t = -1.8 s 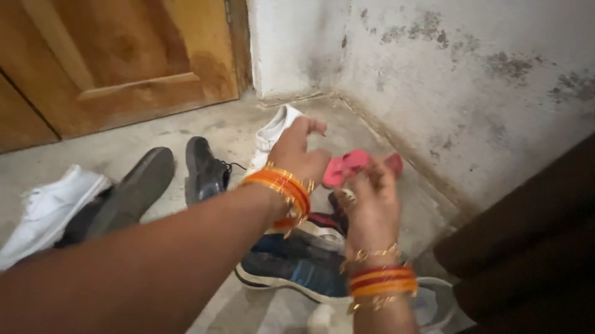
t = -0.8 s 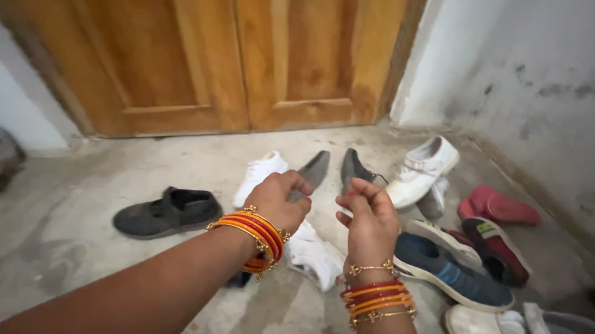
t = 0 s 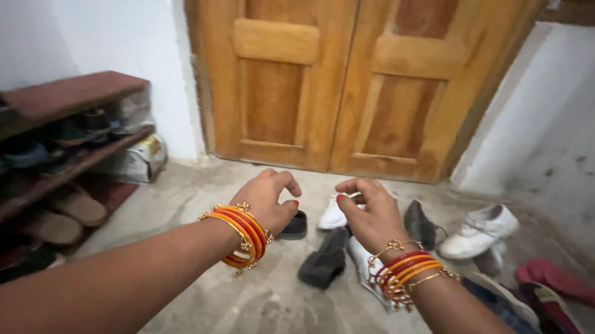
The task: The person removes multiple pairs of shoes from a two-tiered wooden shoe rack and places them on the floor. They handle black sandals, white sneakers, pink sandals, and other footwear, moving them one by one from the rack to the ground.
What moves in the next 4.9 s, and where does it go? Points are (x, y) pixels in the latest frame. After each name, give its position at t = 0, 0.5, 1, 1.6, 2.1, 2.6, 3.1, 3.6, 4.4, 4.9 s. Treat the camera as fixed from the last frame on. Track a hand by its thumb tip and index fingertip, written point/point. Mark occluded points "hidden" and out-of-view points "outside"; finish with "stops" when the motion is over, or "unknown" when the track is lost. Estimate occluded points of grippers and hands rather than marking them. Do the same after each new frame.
left hand: (294, 206)/(293, 195) (177, 208)/(181, 193) outside/(16, 243) outside outside outside outside outside outside outside
right hand: (341, 198)/(341, 189) (251, 202)/(256, 193) (60, 218)/(77, 204) outside outside outside outside outside outside outside

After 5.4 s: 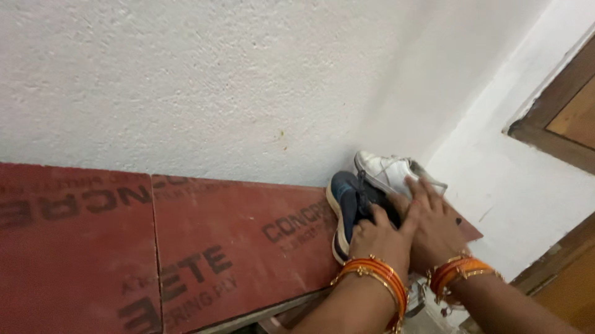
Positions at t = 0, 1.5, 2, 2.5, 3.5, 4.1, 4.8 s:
navy blue sneaker with cream sole: (351, 209) (348, 212) (370, 228) outside hidden hidden hidden
white lace-up sneaker: (395, 176) (384, 183) (416, 212) (515, 266) outside hidden hidden
left hand: (399, 275)/(412, 202) (402, 285)/(388, 233) (399, 311)/(413, 264) outside unknown
right hand: (385, 244)/(389, 194) (425, 225)/(418, 212) (453, 268)/(454, 242) outside unknown

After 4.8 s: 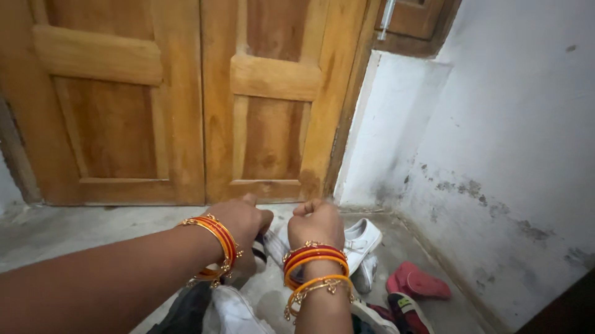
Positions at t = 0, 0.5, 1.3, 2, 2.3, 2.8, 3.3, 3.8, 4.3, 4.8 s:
navy blue sneaker with cream sole: (258, 246) (302, 209) hidden hidden hidden hidden hidden hidden hidden outside
white lace-up sneaker: (279, 243) (328, 192) (342, 217) stops
left hand: (254, 272)/(258, 234) (286, 184)/(258, 163) (287, 216)/(272, 198) (262, 212)/(240, 184) (217, 217)/(194, 184) (180, 233)/(162, 195) (156, 242)/(150, 196) (104, 244)/(101, 202) outside outside
right hand: (303, 220)/(299, 216) (324, 223)/(348, 214) (307, 216)/(314, 208) (279, 184)/(280, 172) (246, 182)/(248, 172) (227, 186)/(233, 173) (246, 184)/(252, 174) (219, 199)/(226, 189) (163, 231)/(180, 212) (48, 308)/(77, 270)

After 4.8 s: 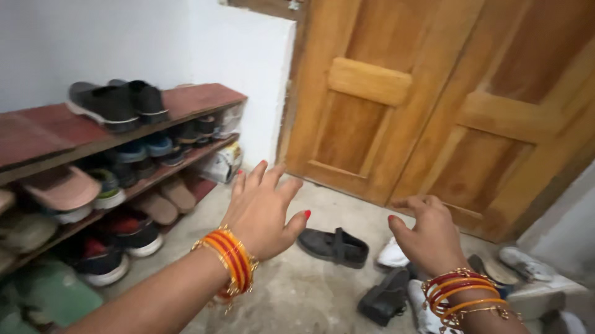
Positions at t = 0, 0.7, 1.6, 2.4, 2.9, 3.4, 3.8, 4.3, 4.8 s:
black slip-on shoe with white sole: (102, 106) (102, 106) (102, 106) (102, 106) (102, 106) (91, 103) (106, 107) (116, 106) (108, 100)
left hand: (303, 218)/(300, 177) (219, 185)/(209, 151) (149, 120)/(149, 118) (144, 141)/(153, 142) (117, 148)/(112, 126) (142, 131)/(124, 93) (150, 138)/(126, 102) (144, 130)/(133, 106) (144, 136)/(123, 113)
right hand: (394, 221)/(398, 207) (311, 206)/(321, 190) (197, 189)/(190, 150) (164, 166)/(163, 146) (157, 152)/(152, 136) (158, 140)/(149, 120) (165, 139)/(164, 121) (158, 136)/(160, 128) (151, 124)/(153, 112)

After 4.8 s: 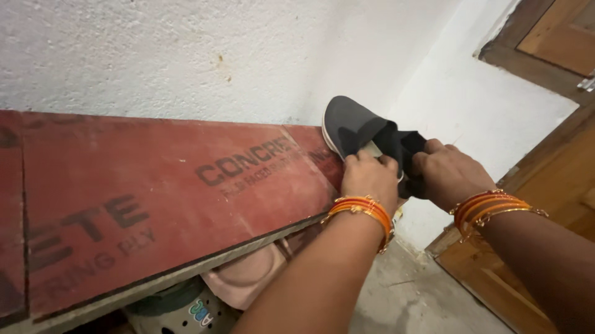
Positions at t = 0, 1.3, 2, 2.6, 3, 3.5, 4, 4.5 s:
black slip-on shoe with white sole: (361, 135) (320, 151) (275, 140) (282, 139) (290, 145) (298, 172) (420, 324) hidden
black slip-on shoe with white sole: (413, 160) (424, 179) (362, 186) (355, 188) (357, 192) (359, 215) outside hidden
left hand: (400, 198)/(382, 160) (413, 227)/(425, 131) (338, 232)/(352, 122) (310, 230)/(326, 150) (313, 230)/(325, 162) (293, 249)/(327, 173) outside/(392, 206) unknown
right hand: (417, 187)/(423, 173) (421, 162)/(418, 155) (348, 216)/(341, 125) (339, 261)/(353, 145) (337, 262)/(348, 151) (347, 270)/(346, 178) outside/(429, 178) unknown

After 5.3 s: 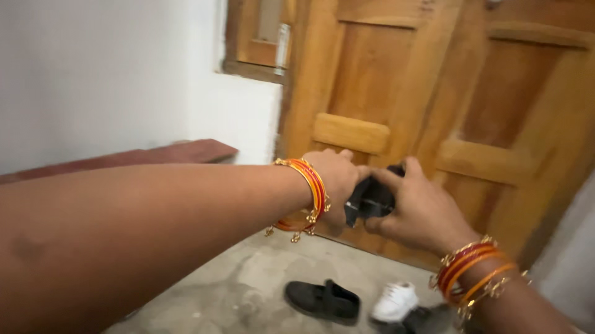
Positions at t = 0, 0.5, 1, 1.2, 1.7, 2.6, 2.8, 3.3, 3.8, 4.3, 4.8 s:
black slip-on shoe with white sole: (354, 202) (497, 246) (517, 236) (514, 237) (527, 296) (536, 316) (536, 316) (536, 316) hidden hidden hidden
black slip-on shoe with white sole: (381, 193) (503, 244) (539, 250) (541, 257) (558, 292) (556, 300) (556, 300) (556, 300) hidden hidden hidden
left hand: (328, 232)/(359, 177) (426, 269)/(450, 228) (476, 277)/(467, 237) (483, 280)/(471, 242) (503, 289)/(485, 270) (443, 265)/(438, 251) (426, 258)/(421, 244) (331, 219)/(329, 204) (230, 220)/(234, 202) (154, 227)/(163, 206) (159, 216)/(156, 202)
right hand: (365, 230)/(366, 171) (470, 271)/(472, 229) (499, 259)/(530, 247) (501, 261)/(539, 257) (532, 288)/(574, 292) (476, 253)/(493, 242) (458, 241)/(477, 225) (364, 234)/(374, 201) (254, 240)/(258, 212) (192, 247)/(190, 223) (156, 219)/(157, 200)

